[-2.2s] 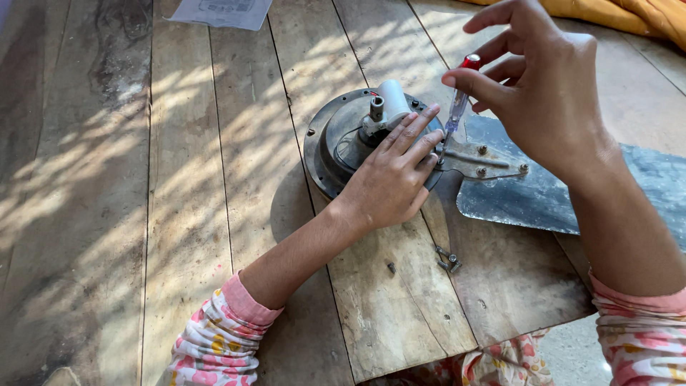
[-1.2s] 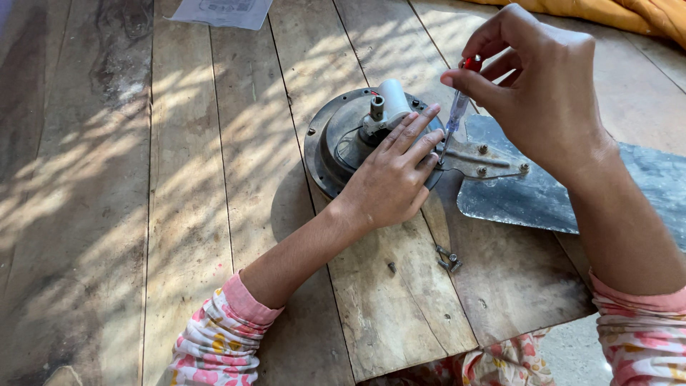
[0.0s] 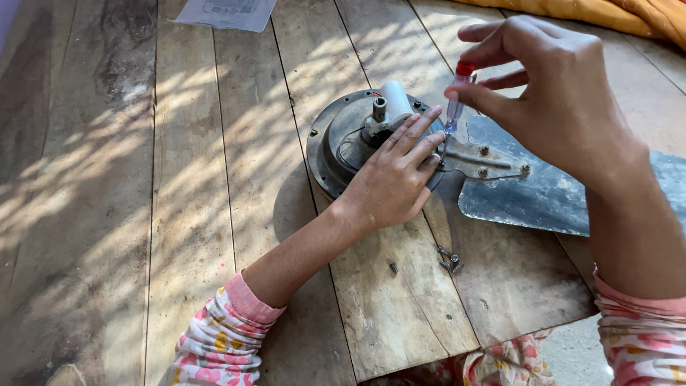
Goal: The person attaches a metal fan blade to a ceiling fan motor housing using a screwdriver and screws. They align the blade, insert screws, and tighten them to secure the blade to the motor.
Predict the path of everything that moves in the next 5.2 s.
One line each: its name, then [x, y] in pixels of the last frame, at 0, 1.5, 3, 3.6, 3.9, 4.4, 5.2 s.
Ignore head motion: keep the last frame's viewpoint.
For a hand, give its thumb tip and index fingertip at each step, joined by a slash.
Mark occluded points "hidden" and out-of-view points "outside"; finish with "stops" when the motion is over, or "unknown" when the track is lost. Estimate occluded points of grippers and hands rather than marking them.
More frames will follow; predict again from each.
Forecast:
clear screwdriver with red cap: [456, 105] [465, 113] [463, 112] [501, 103] [474, 191] [472, 212] [471, 240]
left hand: [424, 183]/[430, 157] [425, 183]/[432, 157] [424, 183]/[432, 156] [425, 183]/[433, 157] [428, 180]/[433, 155] [430, 179]/[439, 144] [431, 179]/[438, 152]
right hand: [455, 85]/[472, 57] [457, 89]/[499, 72] [471, 99]/[465, 68] [509, 83]/[491, 61] [467, 208]/[453, 175] [460, 255]/[422, 235] [455, 259]/[430, 242]

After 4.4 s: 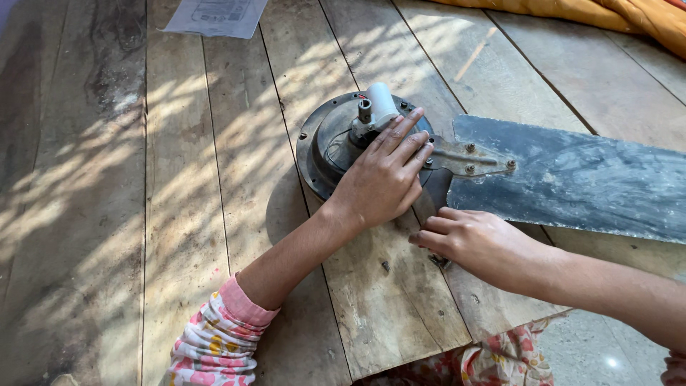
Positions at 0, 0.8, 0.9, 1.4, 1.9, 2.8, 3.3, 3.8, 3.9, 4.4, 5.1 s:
clear screwdriver with red cap: [460, 210] [460, 238] [460, 238] [460, 238] [460, 238] [460, 238] [460, 238] [445, 234] [442, 233] [428, 229] [492, 112]
right hand: [450, 253]/[412, 234] [445, 256]/[421, 241] [435, 249]/[422, 234] [442, 134]/[433, 120] [439, 140]/[430, 127] [439, 141]/[430, 132] [448, 148]/[444, 134] [441, 235]/[427, 200] [458, 234]/[430, 197] [458, 237]/[431, 214] [510, 104]/[525, 96]

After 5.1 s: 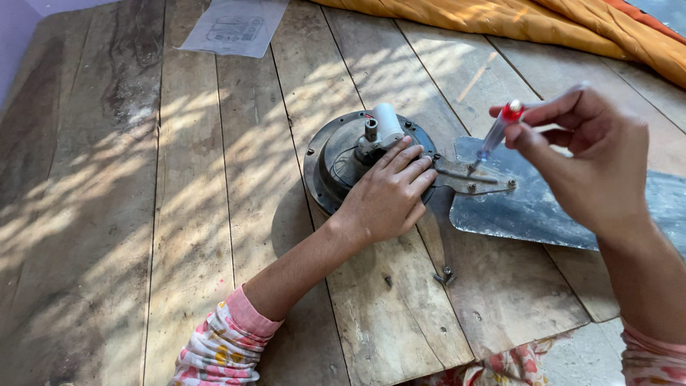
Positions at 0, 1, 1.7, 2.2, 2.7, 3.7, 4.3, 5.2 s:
clear screwdriver with red cap: [493, 137] [472, 110] [471, 112] [469, 115] [463, 107] [454, 107] stops
left hand: [423, 201]/[429, 169] [423, 203]/[430, 170] [424, 202]/[429, 169] [423, 197]/[430, 168] [467, 129]/[450, 104] [468, 118]/[454, 110] [469, 120]/[452, 115] [471, 123]/[459, 116]
right hand: [511, 130]/[524, 122] [481, 87]/[501, 60] [479, 94]/[496, 65] [474, 93]/[499, 76] [463, 85]/[495, 74] [456, 83]/[469, 62] [457, 90]/[474, 71] [459, 91]/[472, 67]

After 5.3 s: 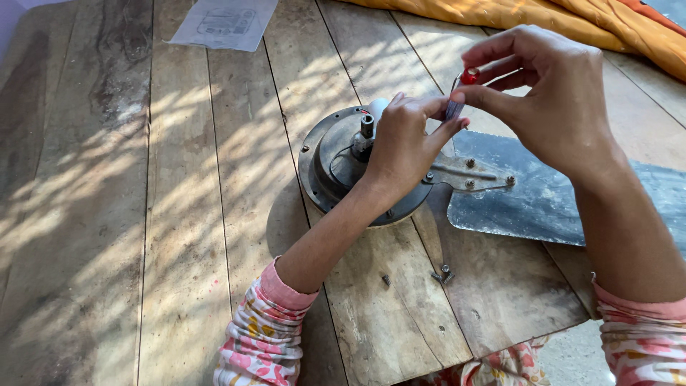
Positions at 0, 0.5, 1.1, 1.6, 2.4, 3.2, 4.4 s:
left hand: [470, 122]/[456, 112] [467, 125]/[456, 123] [468, 125]/[456, 118] [469, 127]/[457, 121] [466, 127]/[455, 120] [465, 128]/[455, 122] [453, 127]/[447, 125]
right hand: [461, 89]/[472, 61] [467, 90]/[465, 62] [463, 86]/[470, 63] [463, 89]/[471, 59] [470, 88]/[478, 63] [477, 85]/[482, 59] [475, 86]/[472, 59]

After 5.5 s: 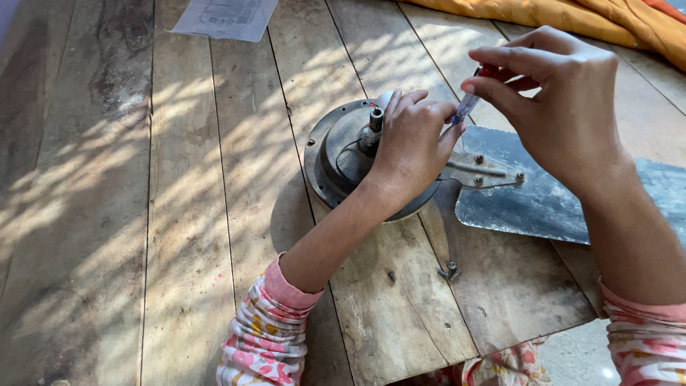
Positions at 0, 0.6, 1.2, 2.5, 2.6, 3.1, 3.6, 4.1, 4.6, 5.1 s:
clear screwdriver with red cap: [464, 108] [465, 107] [509, 116] [462, 248] stops
round ceiling fan motor housing: [374, 160] [374, 160] [374, 160] [378, 163] [379, 163] [381, 159] [379, 152] [378, 162] [379, 159] [363, 142]
worn blue-grey metal fan blade: [570, 196] [570, 196] [570, 196] [570, 196] [570, 196] [609, 183] [583, 115] [591, 168] [588, 109] [443, 2]
left hand: [463, 125]/[453, 122] [463, 126]/[455, 123] [470, 120]/[464, 96] [371, 111]/[375, 100] [374, 115]/[375, 98] [374, 116]/[372, 102] [359, 113]/[350, 98] [368, 118]/[363, 100] [360, 116]/[347, 99] [339, 131]/[285, 115]
right hand: [472, 83]/[479, 55] [478, 79]/[484, 57] [535, 70]/[562, 77] [508, 246]/[510, 229] [513, 242]/[514, 230] [579, 225]/[594, 221] [567, 159]/[583, 147] [574, 217]/[595, 225] [584, 165]/[602, 157] [465, 39]/[485, 7]

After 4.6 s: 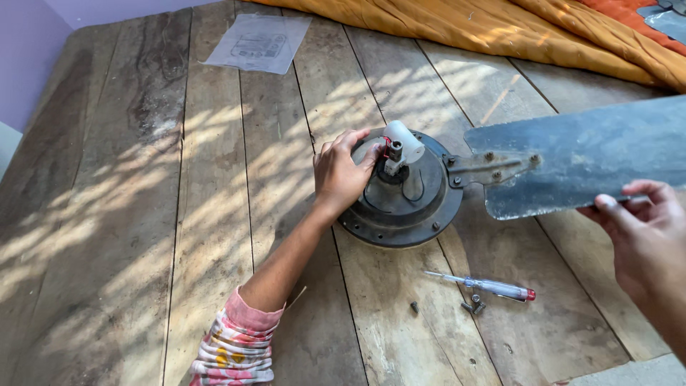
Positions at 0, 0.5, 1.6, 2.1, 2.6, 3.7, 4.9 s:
round ceiling fan motor housing: [396, 188] [379, 168] [358, 150] [348, 147] [391, 157] [453, 144] [453, 144]
worn blue-grey metal fan blade: [606, 150] [460, 41] [244, 85] [223, 78] [332, 48] [386, 55] [386, 55]
left hand: [378, 148]/[367, 131] [358, 161]/[307, 143] [405, 225]/[330, 200] [362, 201]/[310, 198] [370, 189]/[317, 175] outside outside
right hand: [605, 202]/[624, 195] [482, 75]/[502, 45] [315, 91]/[297, 76] [344, 105]/[330, 107] [410, 111]/[395, 113] outside outside

